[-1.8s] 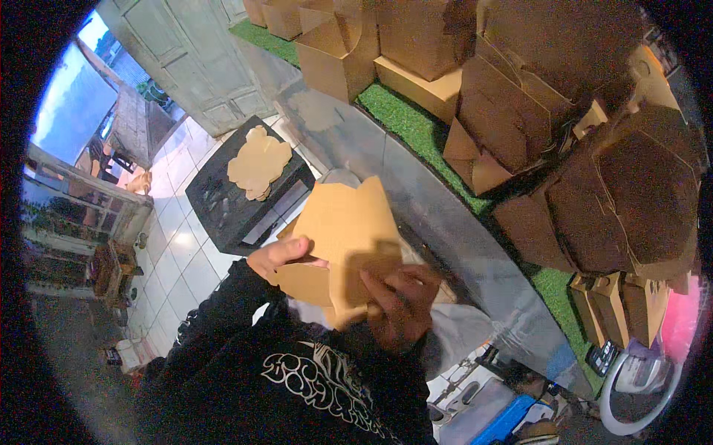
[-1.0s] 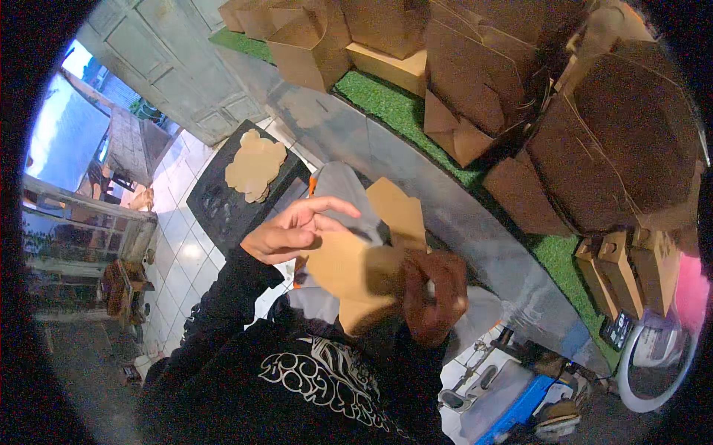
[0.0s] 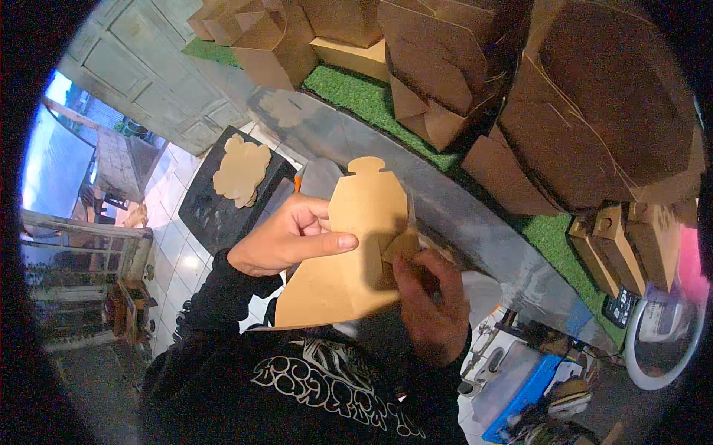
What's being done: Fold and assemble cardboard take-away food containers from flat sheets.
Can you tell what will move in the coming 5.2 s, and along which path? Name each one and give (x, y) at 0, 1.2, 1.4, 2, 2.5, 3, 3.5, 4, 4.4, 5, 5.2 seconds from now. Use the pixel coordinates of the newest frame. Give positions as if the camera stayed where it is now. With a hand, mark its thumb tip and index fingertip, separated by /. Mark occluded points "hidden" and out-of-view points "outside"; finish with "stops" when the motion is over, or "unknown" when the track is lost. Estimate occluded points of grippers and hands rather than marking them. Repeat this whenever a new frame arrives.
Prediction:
brown cardboard take-away box: (354, 250) (368, 240) (372, 247) (392, 259) (379, 255) (377, 243) (356, 236) (345, 239) (342, 250) (341, 252) (348, 251)
left hand: (350, 242)/(367, 231) (351, 257)/(366, 223) (356, 270)/(376, 232) (372, 286)/(388, 257) (368, 283)/(382, 250) (267, 204)/(286, 160) (329, 246)/(324, 213) (325, 247)/(334, 212) (335, 261)/(341, 235) (329, 273)/(334, 254) (325, 271)/(332, 255)
right hand: (405, 281)/(392, 261) (368, 306)/(372, 295) (380, 303)/(391, 304) (413, 295)/(427, 305) (390, 295)/(447, 246) (390, 301)/(435, 237) (409, 246)/(383, 232) (367, 267)/(392, 240) (369, 265)/(378, 248) (369, 266)/(371, 258) (379, 269)/(380, 264)

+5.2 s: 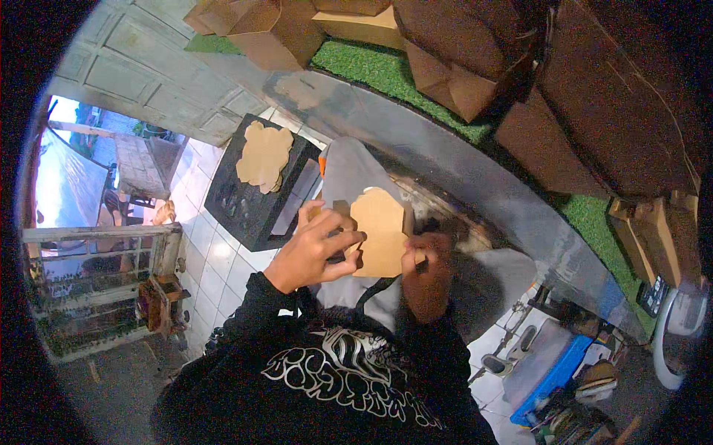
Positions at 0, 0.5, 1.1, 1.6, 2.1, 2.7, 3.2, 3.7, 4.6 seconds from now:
brown cardboard take-away box: (377, 234) (383, 234) (381, 235) (383, 230) (376, 232) (374, 238) (375, 237) (406, 226) (415, 246)
left hand: (354, 256)/(360, 239) (371, 256)/(372, 237) (370, 252)/(376, 240) (374, 249)/(376, 178) (372, 246)/(379, 201) (364, 254)/(378, 226) (366, 251)/(381, 220) (390, 223)/(381, 179) (390, 308)/(396, 209)
right hand: (410, 251)/(411, 246) (415, 250)/(414, 244) (415, 246)/(414, 241) (413, 243)/(420, 233) (406, 250)/(399, 233) (398, 262)/(388, 236) (396, 262)/(390, 233) (394, 264)/(430, 216) (432, 308)/(454, 230)

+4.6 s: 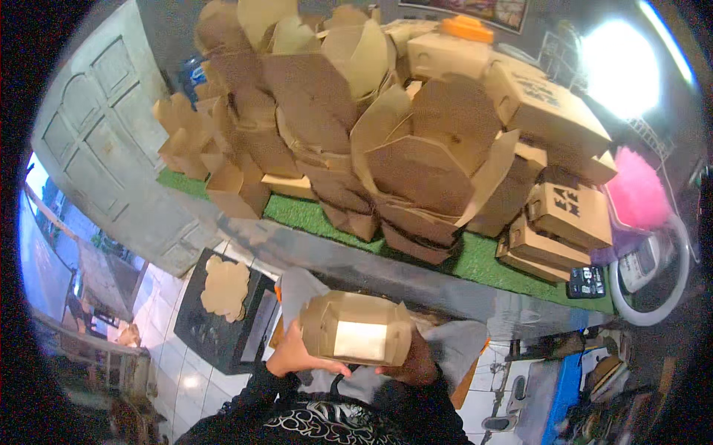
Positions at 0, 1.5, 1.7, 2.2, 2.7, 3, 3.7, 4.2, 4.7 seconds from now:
brown cardboard take-away box: (354, 329) (334, 316) (316, 309) (290, 298) (289, 280) (386, 274) outside outside outside
left hand: (349, 375)/(336, 308) (308, 354)/(303, 286) (289, 345)/(282, 282) (266, 336)/(263, 270) (244, 318)/(240, 227) (213, 269)/(238, 172) (227, 66)/(199, 32) (303, 119)/(281, 74) (308, 122)/(291, 61)
right hand: (377, 365)/(382, 314) (358, 360)/(374, 295) (344, 354)/(353, 294) (309, 346)/(327, 276) (303, 344)/(328, 245) (360, 340)/(409, 232) unknown

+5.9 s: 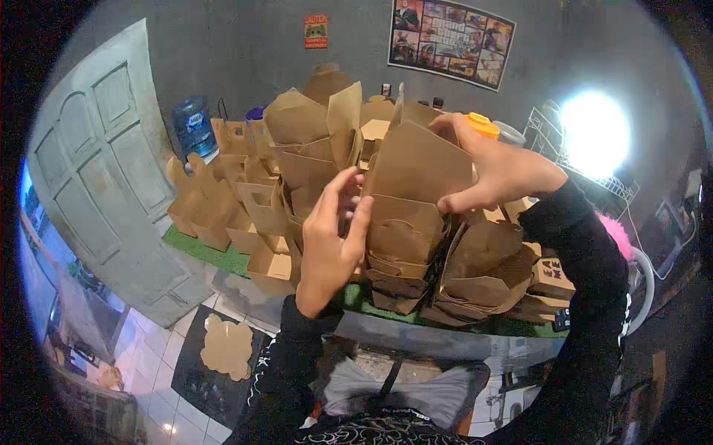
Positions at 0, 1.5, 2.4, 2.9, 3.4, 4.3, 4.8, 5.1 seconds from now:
brown cardboard take-away box: (418, 165) (400, 156) (392, 160) stops
left hand: (372, 205)/(357, 172) (463, 335)/(455, 298) (465, 326)/(470, 301) (463, 342)/(451, 306) (339, 330)/(307, 312) (261, 372)/(250, 383) (246, 366)/(243, 367) (232, 367)/(229, 364)
right hand: (447, 208)/(445, 137) (411, 194)/(407, 122) (439, 168)/(440, 93) (517, 186)/(493, 95) (621, 406)/(639, 358) (377, 367)/(375, 358) (356, 382)/(350, 370) (353, 384)/(347, 373)

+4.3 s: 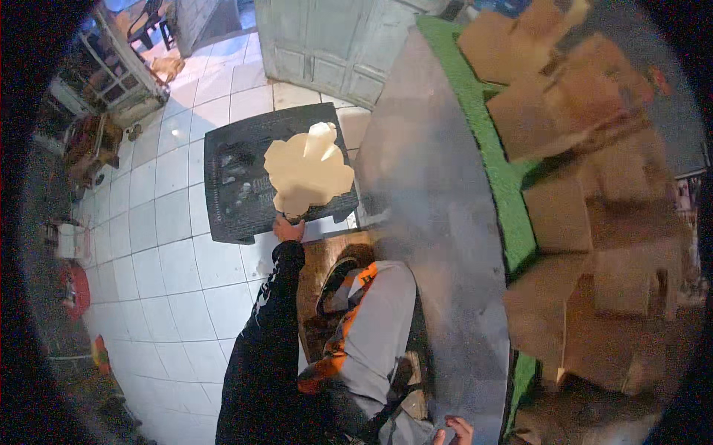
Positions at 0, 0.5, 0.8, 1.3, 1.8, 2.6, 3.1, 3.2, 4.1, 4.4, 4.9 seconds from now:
brown die-cut cardboard box sheet: (308, 172) (308, 163) (310, 155) (289, 140) (363, 436) outside outside outside outside outside outside
left hand: (304, 221)/(281, 215) (299, 198)/(294, 195) (285, 185)/(286, 179) (238, 168)/(248, 147) (370, 423)/(382, 419) outside/(419, 433) outside/(426, 422) outside/(426, 424) outside/(424, 431) outside/(425, 431) (424, 443)/(433, 419)
right hand: (443, 430)/(451, 422) (411, 417)/(420, 403) (406, 415)/(415, 401) (391, 415)/(401, 404) (347, 412)/(398, 382) (425, 424)/(441, 423) (439, 441)/(456, 443) outside outside outside outside/(451, 441)

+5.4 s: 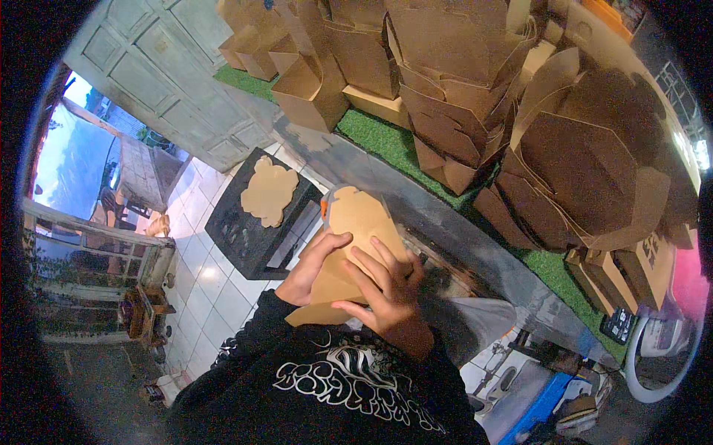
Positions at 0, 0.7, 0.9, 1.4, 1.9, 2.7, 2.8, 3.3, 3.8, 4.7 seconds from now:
brown die-cut cardboard box sheet: (351, 254) (370, 258) (378, 255) (377, 250) (373, 255) (356, 263) (356, 261) (378, 244) (365, 242) (371, 252)
left hand: (347, 234)/(360, 222) (350, 264)/(358, 238) (355, 274)/(364, 239) (362, 285)/(368, 241) (362, 285)/(364, 241) (353, 282)/(356, 255) (350, 278)/(355, 255) (257, 248)/(251, 195) (334, 250)/(329, 214) (365, 271)/(363, 240)
right hand: (340, 308)/(350, 268) (378, 302)/(378, 291) (392, 300)/(397, 289) (407, 286)/(413, 279) (403, 286)/(412, 280) (362, 317)/(394, 234) (360, 312)/(395, 233) (434, 248)/(411, 233) (381, 260)/(379, 243) (399, 265)/(396, 250)

